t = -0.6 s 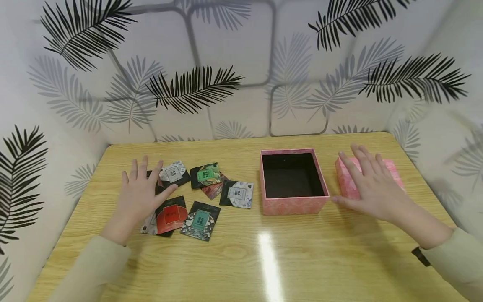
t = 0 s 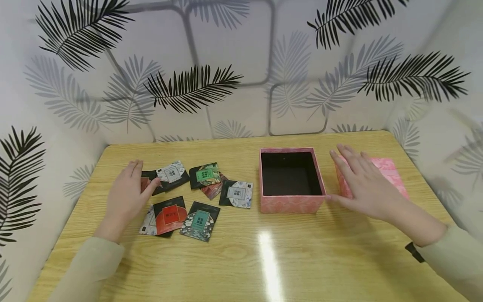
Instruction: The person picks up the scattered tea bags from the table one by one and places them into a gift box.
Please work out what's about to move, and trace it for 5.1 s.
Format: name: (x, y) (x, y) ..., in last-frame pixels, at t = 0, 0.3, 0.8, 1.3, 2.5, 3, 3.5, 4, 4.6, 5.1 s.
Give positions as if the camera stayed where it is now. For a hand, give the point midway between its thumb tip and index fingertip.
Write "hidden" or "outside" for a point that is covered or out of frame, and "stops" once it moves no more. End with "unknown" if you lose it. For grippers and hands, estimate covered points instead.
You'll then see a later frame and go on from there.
dark red and black tea bag: (145, 182) (145, 182) (145, 182) (145, 182) (140, 186) (137, 186) (142, 183) (147, 172) (182, 164) (218, 163)
left hand: (159, 168) (152, 166) (145, 169) (147, 172) (151, 177) (143, 174) (140, 172) (145, 162) (178, 151) (211, 147)
right hand: (322, 172) (313, 167) (303, 163) (296, 165) unknown

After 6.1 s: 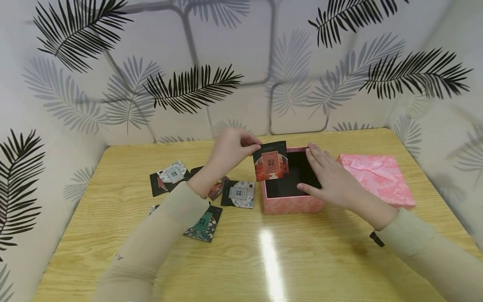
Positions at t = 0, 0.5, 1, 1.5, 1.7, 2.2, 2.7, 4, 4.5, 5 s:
dark red and black tea bag: (270, 162) (284, 171) (281, 182) (286, 188) stops
left hand: (260, 147) (275, 156) (280, 167) (281, 164) (280, 162) (267, 156) (238, 158) (169, 158) (169, 165) (174, 169)

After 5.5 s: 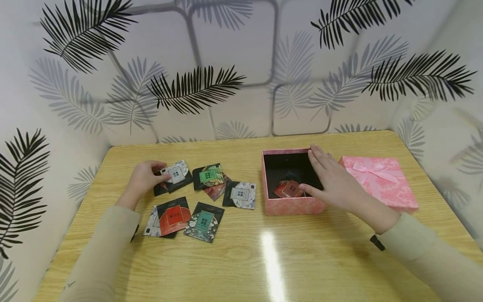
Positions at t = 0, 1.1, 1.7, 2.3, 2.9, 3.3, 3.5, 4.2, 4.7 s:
white and black tea bag: (177, 175) (172, 170) (177, 163) (202, 150) (245, 149) (274, 160) (282, 163) (291, 179) (292, 182)
left hand: (176, 169) (168, 164) (172, 158) (193, 143) (232, 138) (261, 148) (269, 152) (284, 170) (285, 172)

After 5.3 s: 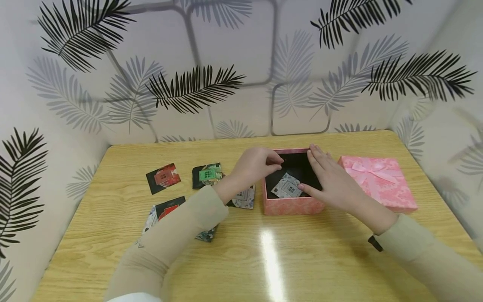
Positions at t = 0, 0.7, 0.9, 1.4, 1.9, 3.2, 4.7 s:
left hand: (279, 163) (225, 142) (210, 139) (183, 141) (171, 154) (170, 171) (165, 167)

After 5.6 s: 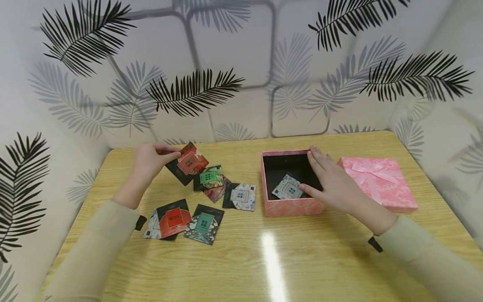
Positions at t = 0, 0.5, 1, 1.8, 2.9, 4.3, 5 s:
dark red and black tea bag: (187, 164) (215, 153) (249, 152) (283, 168) (289, 184) (285, 191) (285, 191)
left hand: (186, 152) (212, 141) (244, 139) (276, 156) (286, 172) (238, 152) (210, 156)

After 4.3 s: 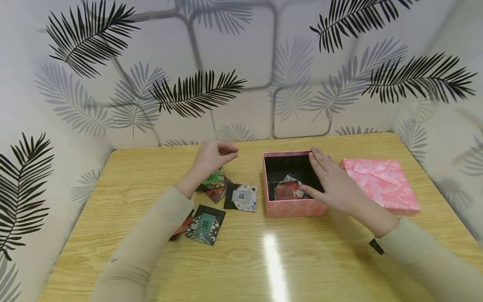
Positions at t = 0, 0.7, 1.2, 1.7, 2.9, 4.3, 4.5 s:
green and black tea bag: (214, 179) (214, 179) (214, 179) (211, 179) (204, 174) (217, 156) (225, 152)
left hand: (239, 153) (212, 156) (209, 165) (211, 172) (204, 165) (214, 146) (223, 142)

